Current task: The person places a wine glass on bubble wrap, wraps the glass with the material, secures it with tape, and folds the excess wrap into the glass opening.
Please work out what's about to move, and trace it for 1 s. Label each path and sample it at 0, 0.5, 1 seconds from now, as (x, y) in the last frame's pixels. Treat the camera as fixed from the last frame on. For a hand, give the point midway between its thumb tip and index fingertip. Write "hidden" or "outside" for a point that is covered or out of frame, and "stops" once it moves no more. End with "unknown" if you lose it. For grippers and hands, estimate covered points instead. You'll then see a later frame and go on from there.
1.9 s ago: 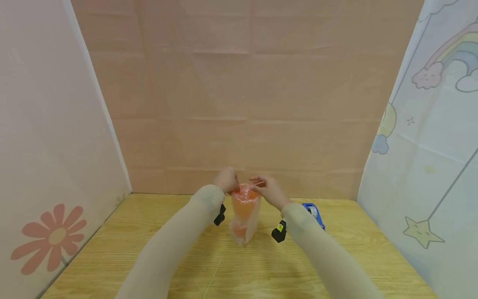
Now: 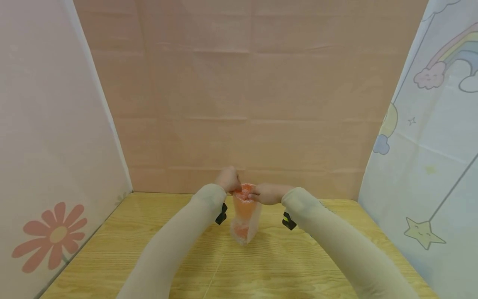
right hand: (252, 200) (260, 188) (261, 191)

